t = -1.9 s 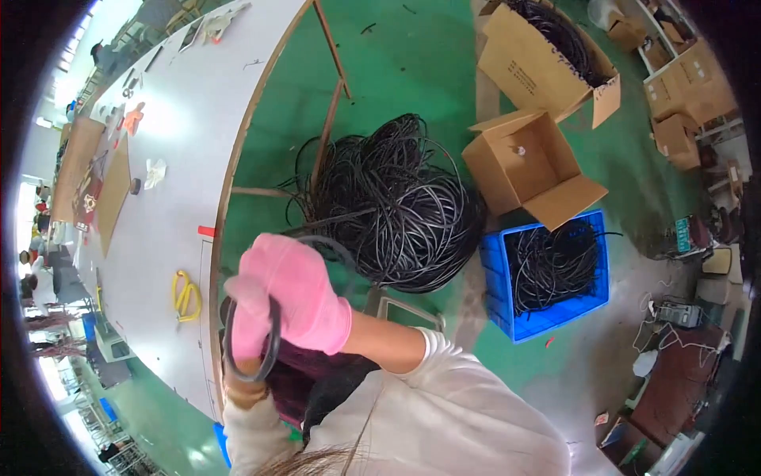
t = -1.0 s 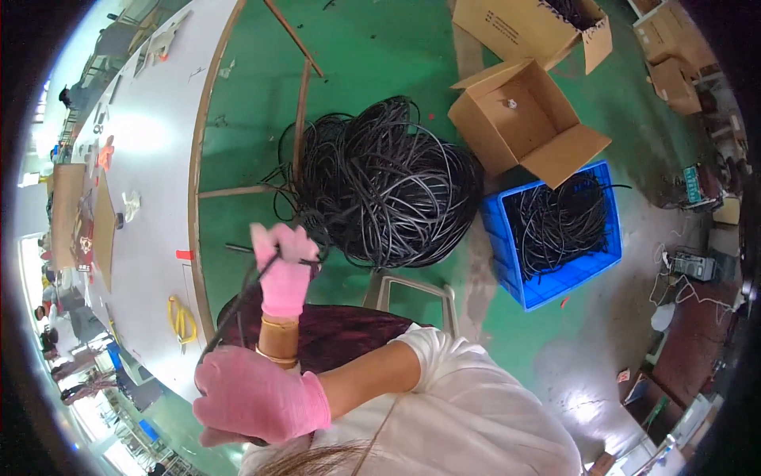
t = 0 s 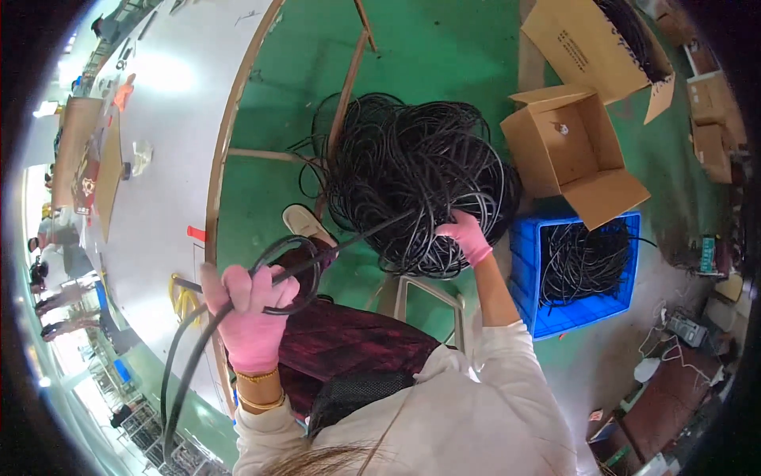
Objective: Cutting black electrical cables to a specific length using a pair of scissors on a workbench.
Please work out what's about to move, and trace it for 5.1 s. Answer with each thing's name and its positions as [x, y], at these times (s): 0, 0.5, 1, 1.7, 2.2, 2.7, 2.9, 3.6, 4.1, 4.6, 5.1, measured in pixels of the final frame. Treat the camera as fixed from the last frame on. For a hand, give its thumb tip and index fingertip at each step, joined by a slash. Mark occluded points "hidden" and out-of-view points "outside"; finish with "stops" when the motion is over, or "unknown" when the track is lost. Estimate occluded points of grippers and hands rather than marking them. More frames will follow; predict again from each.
black cable strand: [256, 280] [259, 249] [250, 246] [395, 174] [461, 206] [439, 284] [422, 285] [307, 317] [625, 241] [700, 286] [441, 318]
left hand: [261, 278]/[273, 261] [232, 242]/[241, 268] [225, 236]/[224, 257] [343, 202]/[326, 175] [440, 210]/[450, 217] [374, 217]/[378, 231] [324, 244]/[329, 263] [137, 408]/[146, 406] [179, 461]/[190, 466] [245, 429]/[268, 422] [366, 376]/[373, 366]
right hand: [437, 229]/[437, 214] [362, 213]/[386, 191] [393, 205]/[387, 193] [447, 190]/[449, 195] [457, 223]/[462, 234] [471, 306]/[478, 297] [475, 277]/[474, 265] [512, 96]/[541, 137] [706, 217]/[687, 215] unknown

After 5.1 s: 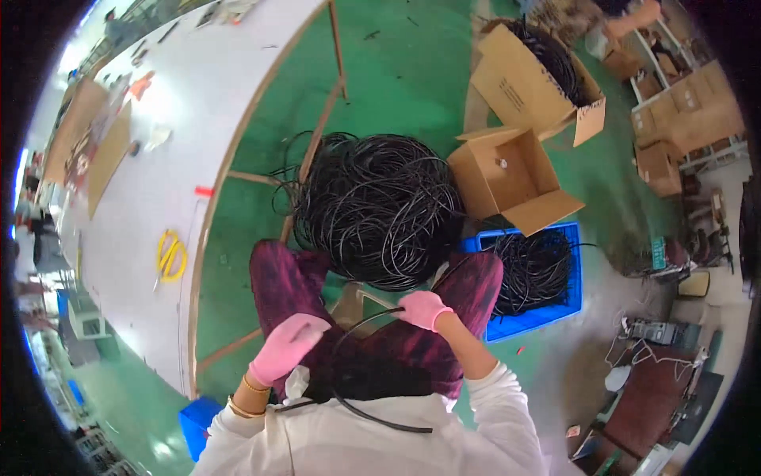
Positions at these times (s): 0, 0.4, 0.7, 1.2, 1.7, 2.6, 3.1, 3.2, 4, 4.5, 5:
black cable strand: [386, 312] [473, 211] [504, 227] [478, 249] [468, 239] [447, 230] [356, 264] [353, 277] [399, 259] [416, 264] [386, 260]
large tangled bundle of black cable: [378, 211] [378, 211] [380, 201] [373, 208] [377, 211] [374, 217] [377, 191] [377, 190] stops
left hand: [318, 333]/[323, 328] [389, 209]/[387, 203] [417, 202]/[408, 198] [439, 258]/[429, 236] [400, 210]/[387, 198] [369, 234]/[368, 237] [339, 221]/[339, 226] [327, 211]/[330, 217] [373, 247]/[372, 235] [350, 272]/[345, 260] [374, 266]/[378, 248]
right hand: [395, 314]/[408, 310] [483, 215]/[474, 233] [493, 221]/[483, 231] [471, 242]/[459, 253] [469, 229]/[457, 240] [448, 226]/[440, 236] [340, 286]/[344, 283] [337, 298]/[341, 295] [388, 272]/[384, 275] [413, 267]/[417, 269] [386, 261]/[391, 258]

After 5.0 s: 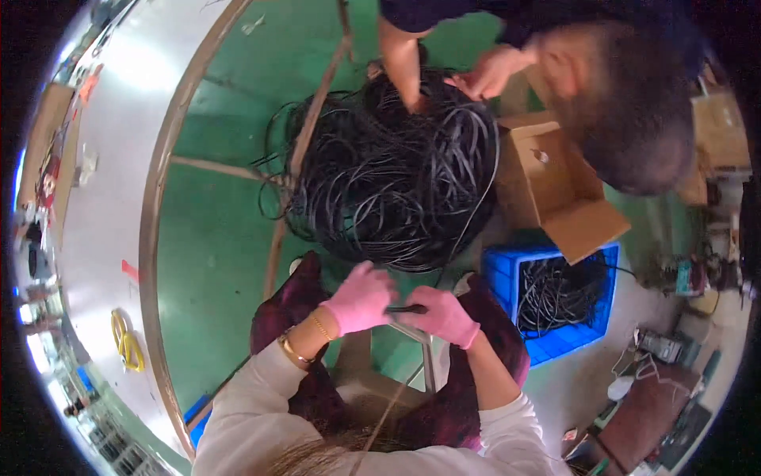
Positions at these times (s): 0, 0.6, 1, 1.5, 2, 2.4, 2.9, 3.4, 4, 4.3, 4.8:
black cable strand: [404, 309] [401, 289] [399, 289] [400, 290] [400, 289] [401, 290] [405, 295] [416, 292] [440, 279] [440, 288] [450, 250]
left hand: [388, 315]/[395, 290] [380, 296]/[364, 296] [380, 296]/[363, 296] [381, 296]/[364, 295] [382, 297]/[363, 296] [380, 295]/[365, 297] [392, 298]/[378, 294] [305, 192]/[290, 202] [395, 288]/[393, 287] [399, 308]/[398, 307] [334, 270]/[334, 268]
right hand: [405, 316]/[412, 308] [417, 294]/[430, 290] [412, 294]/[423, 290] [411, 295]/[420, 288] [412, 295]/[424, 290] [410, 295]/[422, 289] [407, 304]/[416, 303] [410, 299]/[426, 308] [426, 286]/[439, 293] [428, 296]/[442, 296] [441, 259]/[446, 272]

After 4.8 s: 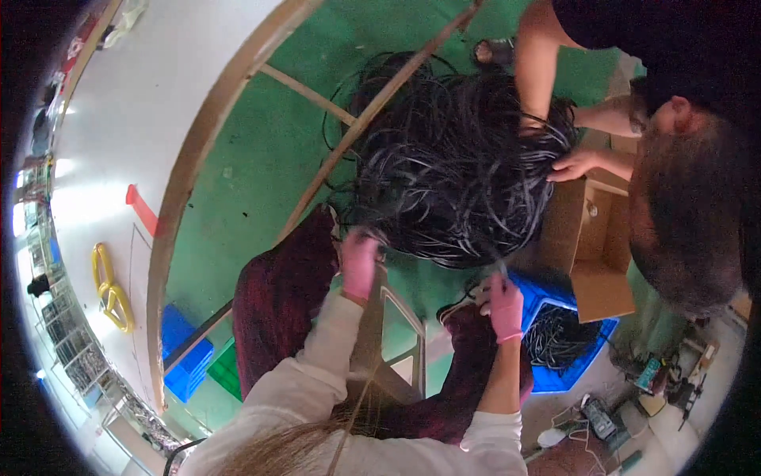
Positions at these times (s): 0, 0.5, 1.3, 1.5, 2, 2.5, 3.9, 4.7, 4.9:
black cable strand: [502, 271] [539, 287] [544, 298] [548, 298] [558, 300] [565, 304] [593, 339] [580, 329] [578, 328]
large tangled bundle of black cable: [458, 167] [452, 175] [457, 182] [464, 178] [487, 206] [494, 201] [487, 175] [478, 168] [488, 175]
left hand: [379, 243]/[380, 240] [323, 220]/[326, 218] [323, 209]/[331, 217] [322, 217]/[335, 211] [297, 246]/[332, 233] [412, 316]/[423, 306] [461, 243]/[459, 238] [471, 240]/[466, 234] [467, 257]/[463, 254]
right hand: [492, 277]/[486, 289] [531, 272]/[509, 278] [536, 288]/[526, 286] [538, 290]/[530, 287] [551, 290]/[542, 283] [562, 294]/[554, 285] [596, 334]/[598, 327] [587, 330]/[583, 321] [589, 333]/[580, 321]

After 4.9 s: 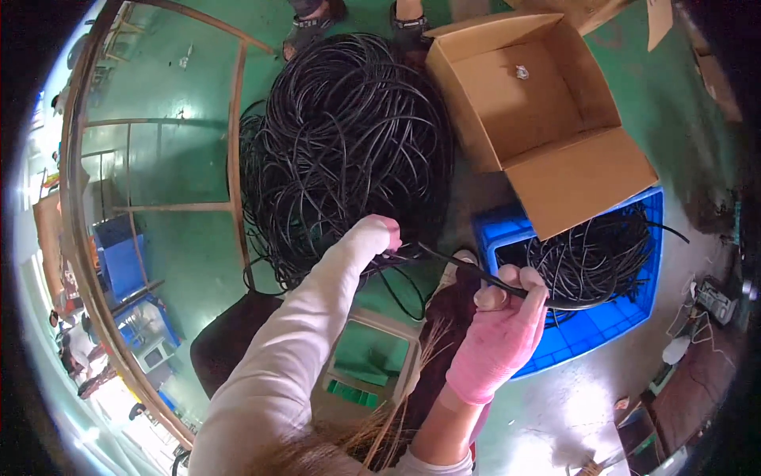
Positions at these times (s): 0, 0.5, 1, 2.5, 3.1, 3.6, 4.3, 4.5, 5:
black cable strand: [511, 289] [514, 294] [511, 285] [401, 298] [454, 307] [462, 297] [497, 271] [496, 271] [478, 248]
large tangled bundle of black cable: [347, 155] [348, 155] [338, 157] [339, 167] [334, 172] [329, 154] stops
left hand: [398, 242]/[394, 242] [368, 160]/[341, 117] [377, 191]/[362, 177] [314, 267]/[300, 249] [395, 268]/[390, 279] [383, 287]/[374, 265] [348, 312]/[349, 298] [347, 319]/[347, 302] [345, 330]/[346, 314]
right hand: [540, 287]/[519, 271] [541, 289]/[517, 273] [536, 280]/[508, 262] [366, 302]/[347, 309] [435, 293]/[407, 297] [436, 276]/[412, 277] [511, 260]/[492, 260] [508, 257]/[488, 257] [488, 245]/[467, 251]

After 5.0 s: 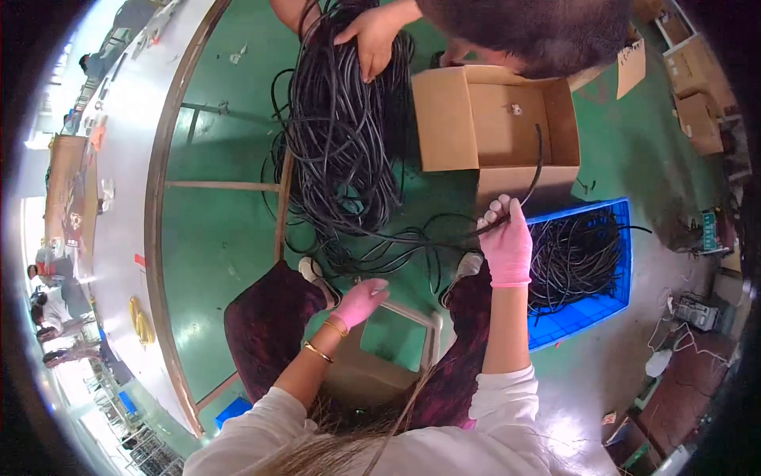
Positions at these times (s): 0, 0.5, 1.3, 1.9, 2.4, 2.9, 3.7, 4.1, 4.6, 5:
black cable strand: [499, 221] [496, 222] [446, 237] [430, 245] [427, 240] [448, 241] [448, 241] [448, 241] [448, 241] [333, 305]
left hand: [386, 294]/[384, 284] [399, 301]/[398, 290] [396, 306]/[397, 297] [388, 300]/[386, 293] [376, 296]/[374, 286] [380, 299]/[379, 292] [397, 307]/[397, 298] [363, 265]/[348, 250] [357, 251]/[353, 256] [312, 309]/[319, 306]
right hand: [515, 198]/[504, 200] [512, 196]/[502, 198] [451, 219]/[443, 242] [427, 253]/[433, 252] [415, 249]/[429, 254] [399, 283]/[417, 284] [380, 330]/[393, 323] [382, 333]/[397, 328] [385, 329]/[401, 320] [371, 286]/[370, 243]

